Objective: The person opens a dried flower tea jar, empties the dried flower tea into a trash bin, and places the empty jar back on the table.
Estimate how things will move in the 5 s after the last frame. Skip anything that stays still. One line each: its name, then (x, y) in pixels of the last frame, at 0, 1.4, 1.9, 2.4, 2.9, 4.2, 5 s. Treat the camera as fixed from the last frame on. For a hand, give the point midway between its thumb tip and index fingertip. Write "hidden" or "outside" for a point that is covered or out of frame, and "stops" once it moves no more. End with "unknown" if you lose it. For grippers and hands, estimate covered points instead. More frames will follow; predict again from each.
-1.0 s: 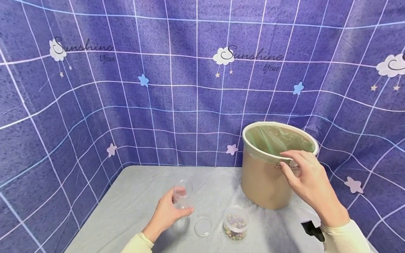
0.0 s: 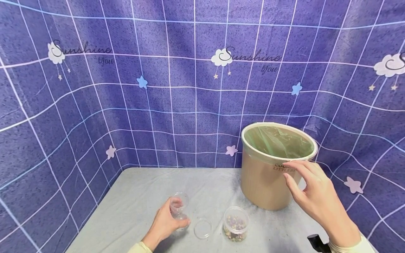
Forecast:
left hand: (182, 212) (182, 217) (183, 217) (181, 212) (175, 199) (220, 212) (230, 221)
right hand: (281, 170) (287, 182) (286, 184) (283, 187) (282, 190) (278, 194) (277, 198)

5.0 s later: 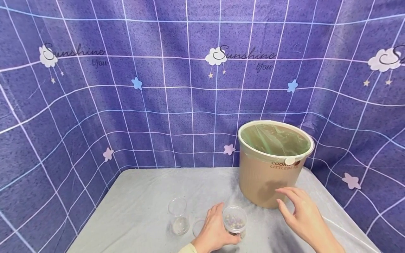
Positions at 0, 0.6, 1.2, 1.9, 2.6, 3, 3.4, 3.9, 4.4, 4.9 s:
clear jar of dried flower tea: (234, 224) (235, 225) (235, 223) (232, 216) (225, 208) (223, 203) (222, 199) (223, 198) stops
translucent plastic jar lid: (235, 218) (235, 218) (235, 217) (233, 211) (227, 203) (225, 198) (227, 194) (229, 193) stops
left hand: (228, 220) (230, 225) (231, 226) (229, 219) (221, 209) (218, 204) (217, 200) (220, 198) stops
right hand: (274, 197) (272, 197) (272, 197) (267, 194) (260, 190) (261, 189) (257, 186) (245, 181) (233, 180) (228, 185)

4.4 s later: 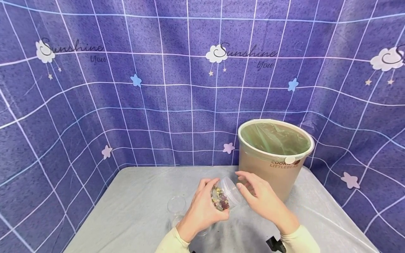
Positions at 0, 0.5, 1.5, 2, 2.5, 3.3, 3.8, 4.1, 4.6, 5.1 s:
left hand: (220, 195) (219, 194) (220, 196) (221, 199) (219, 200) (218, 200) (218, 203) stops
right hand: (233, 179) (228, 184) (225, 187) (225, 188) (224, 189) (224, 191) (222, 194) stops

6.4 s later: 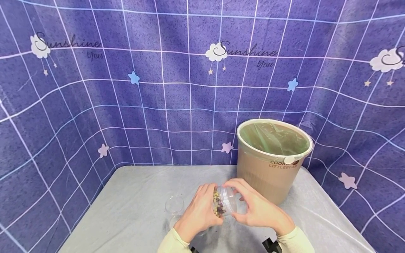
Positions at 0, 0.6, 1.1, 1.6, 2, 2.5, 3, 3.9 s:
right hand: (224, 200) (225, 198) (223, 190) (221, 188) (222, 190) (221, 191) (221, 190) (221, 194)

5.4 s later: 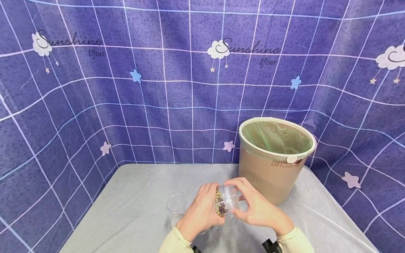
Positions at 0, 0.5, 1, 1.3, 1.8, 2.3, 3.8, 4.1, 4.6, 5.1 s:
clear jar of dried flower tea: (223, 200) (223, 200) (223, 199) (223, 200) (223, 198) (223, 198) (220, 193) stops
translucent plastic jar lid: (232, 198) (233, 198) (234, 198) (236, 197) (239, 195) (242, 193) (257, 206) (258, 210) (256, 220) (253, 227)
left hand: (217, 202) (217, 202) (216, 202) (216, 202) (215, 200) (215, 200) (212, 193) stops
right hand: (225, 198) (226, 199) (228, 199) (230, 197) (233, 195) (236, 194) (248, 204) (249, 208) (249, 217) (247, 225)

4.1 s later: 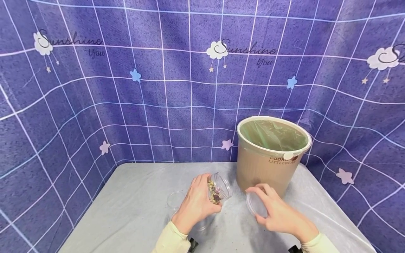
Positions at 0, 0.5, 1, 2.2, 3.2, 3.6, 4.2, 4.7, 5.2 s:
translucent plastic jar lid: (256, 205) (255, 215) (251, 222) (248, 225) (252, 223) stops
right hand: (247, 204) (247, 213) (245, 220) (244, 225) (240, 212) (250, 186) (277, 149) (277, 151) (279, 154)

